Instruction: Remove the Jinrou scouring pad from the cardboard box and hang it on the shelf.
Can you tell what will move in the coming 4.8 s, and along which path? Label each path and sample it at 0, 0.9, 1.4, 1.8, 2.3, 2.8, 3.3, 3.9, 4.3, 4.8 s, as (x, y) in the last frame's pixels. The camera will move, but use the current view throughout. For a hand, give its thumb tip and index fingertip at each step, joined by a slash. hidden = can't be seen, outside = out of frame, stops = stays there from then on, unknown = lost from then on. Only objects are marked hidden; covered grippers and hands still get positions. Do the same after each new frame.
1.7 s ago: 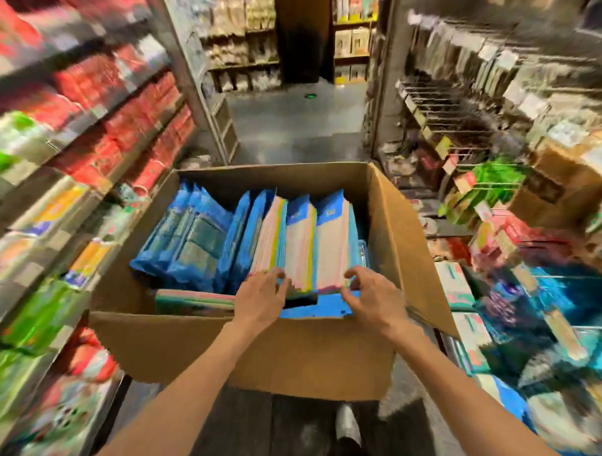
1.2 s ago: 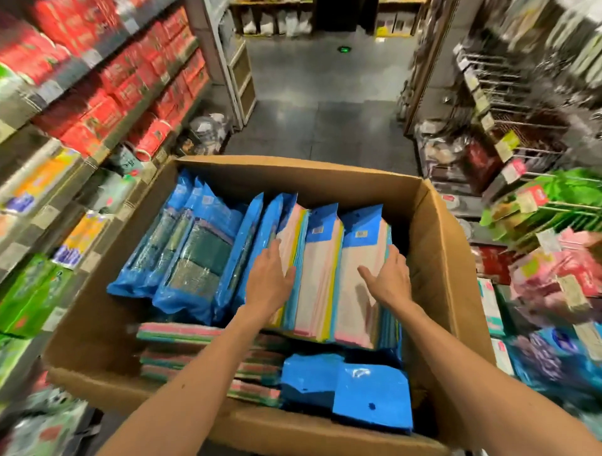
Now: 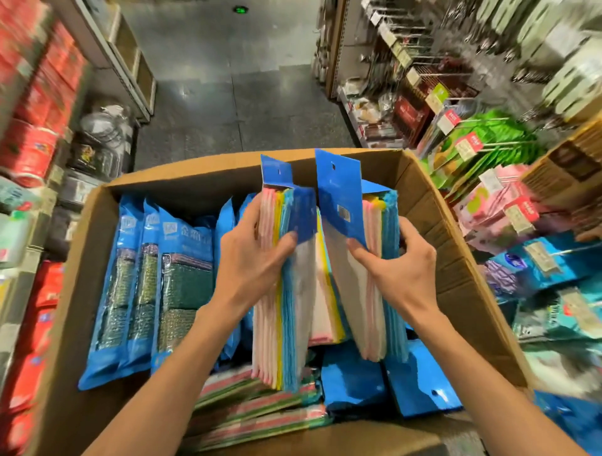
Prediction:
cleaning cloth pack with blue header: (282, 282) outside hidden hidden hidden hidden hidden hidden hidden hidden
cleaning cloth pack with blue header: (365, 263) outside hidden hidden hidden hidden hidden hidden hidden hidden

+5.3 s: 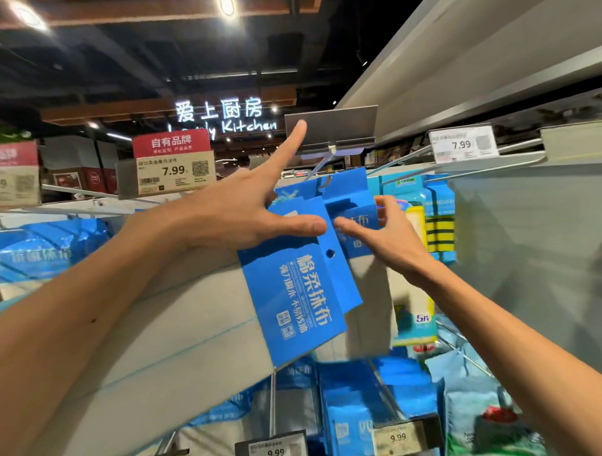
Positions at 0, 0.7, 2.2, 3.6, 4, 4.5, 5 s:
cleaning cloth pack with blue header: (193, 329) (335, 327) (320, 272) hidden hidden hidden hidden
cleaning cloth pack with blue header: (362, 273) (333, 182) hidden hidden hidden hidden hidden
red and cream 9.99 price tag: (332, 130) (330, 130) (337, 150) stops
left hand: (332, 218)/(310, 109) (319, 208)/(304, 117) (293, 213)/(275, 206) unknown
right hand: (335, 219)/(358, 207) (348, 244)/(367, 217) (318, 208)/(346, 200) unknown

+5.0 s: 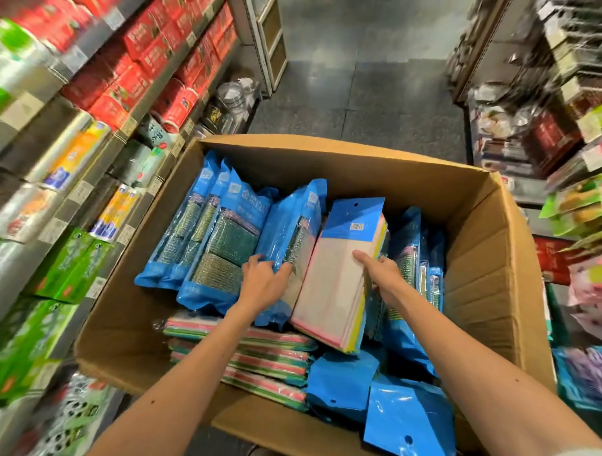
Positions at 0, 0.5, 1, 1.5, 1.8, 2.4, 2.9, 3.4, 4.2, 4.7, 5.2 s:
cleaning cloth pack with blue header: (340, 275) (340, 280) outside hidden hidden hidden hidden hidden hidden hidden hidden
blue Jinrou scouring pad pack: (293, 252) (262, 259) (294, 350) hidden hidden hidden hidden hidden hidden hidden hidden
left hand: (288, 263)/(279, 285) (223, 253)/(229, 269) (244, 346)/(227, 424) unknown
right hand: (355, 252)/(363, 262) (336, 264)/(349, 253) outside/(366, 428) unknown

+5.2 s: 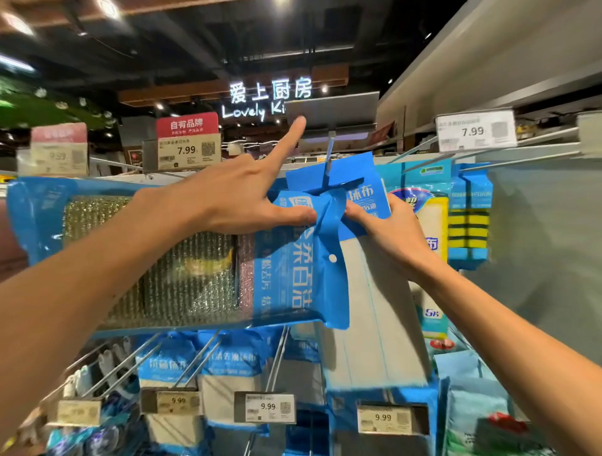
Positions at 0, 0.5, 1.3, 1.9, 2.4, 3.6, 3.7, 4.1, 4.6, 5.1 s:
cleaning cloth pack with blue header: (372, 273) (351, 270) stops
blue Jinrou scouring pad pack: (183, 259) (192, 295) (151, 343) (195, 288) (213, 270) (223, 244) (229, 245) (246, 232) (208, 215) (208, 215)
red and cream 9.99 price tag: (331, 117) (335, 137) (324, 138) stops
red and cream 7.99 price tag: (188, 142) (188, 142) (188, 142) (180, 125) (187, 116) (200, 143) stops
left hand: (316, 211)/(305, 113) (304, 221)/(294, 141) (182, 240)/(175, 244) (160, 176)/(141, 124) (157, 163)/(147, 116) (217, 217)/(213, 197) (224, 219)/(221, 200) (235, 227)/(235, 203) (56, 346)/(44, 351) unknown
right hand: (340, 201)/(353, 210) (348, 221)/(375, 218) (225, 240)/(232, 261) (204, 168)/(204, 171) (208, 155)/(205, 154) (241, 236)/(259, 219) (247, 235)/(263, 219) (262, 254)/(273, 224) (97, 386)/(104, 357) unknown

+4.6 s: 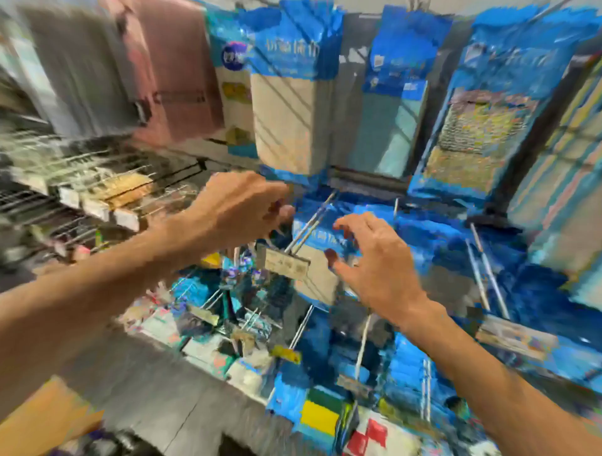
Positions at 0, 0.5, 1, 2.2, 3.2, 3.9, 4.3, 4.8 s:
blue Jinrou scouring pad pack: hidden outside outside outside hidden outside (300, 328) (370, 217)
blue Jinrou scouring pad pack: hidden outside outside outside outside outside (536, 402) (567, 266)
left hand: (293, 206)/(272, 206) outside outside outside unknown
right hand: (330, 258)/(335, 231) outside outside outside unknown

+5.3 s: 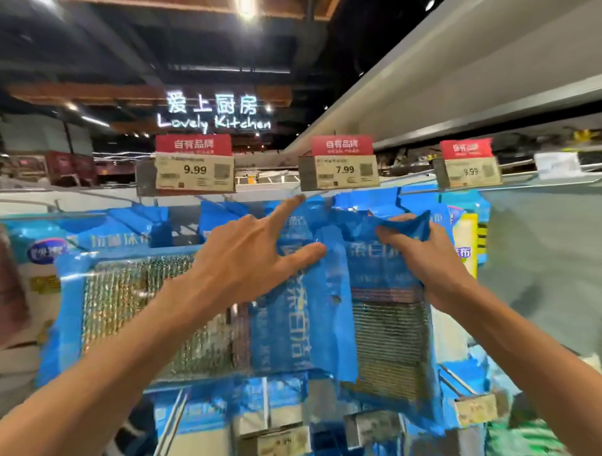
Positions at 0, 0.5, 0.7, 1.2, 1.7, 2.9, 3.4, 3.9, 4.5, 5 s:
blue Jinrou scouring pad pack: (207, 310) (220, 268) (220, 270) (226, 272) (256, 297) (350, 278) (329, 270) (299, 255) (306, 257) hidden
blue Jinrou scouring pad pack: (386, 320) (374, 280) (367, 276) (365, 276) (357, 256) hidden hidden hidden hidden hidden
red and cream 7.99 price tag: (344, 162) (346, 146) (347, 144) (347, 144) (343, 142) (343, 136) (347, 161) (347, 161) hidden hidden
left hand: (324, 241)/(303, 184) (327, 218)/(317, 135) (328, 216)/(318, 133) (331, 214)/(318, 133) (323, 203)/(314, 132) (313, 181)/(309, 130) (300, 247)/(276, 209) (285, 231)/(268, 210) (254, 310)/(243, 303) unknown
right hand: (376, 225)/(380, 225) (361, 191)/(360, 206) (346, 183)/(343, 197) (338, 184)/(338, 200) (370, 249)/(367, 241) (336, 175)/(340, 180) (332, 259)/(357, 230) (305, 242)/(325, 224) (299, 325)/(301, 314) unknown

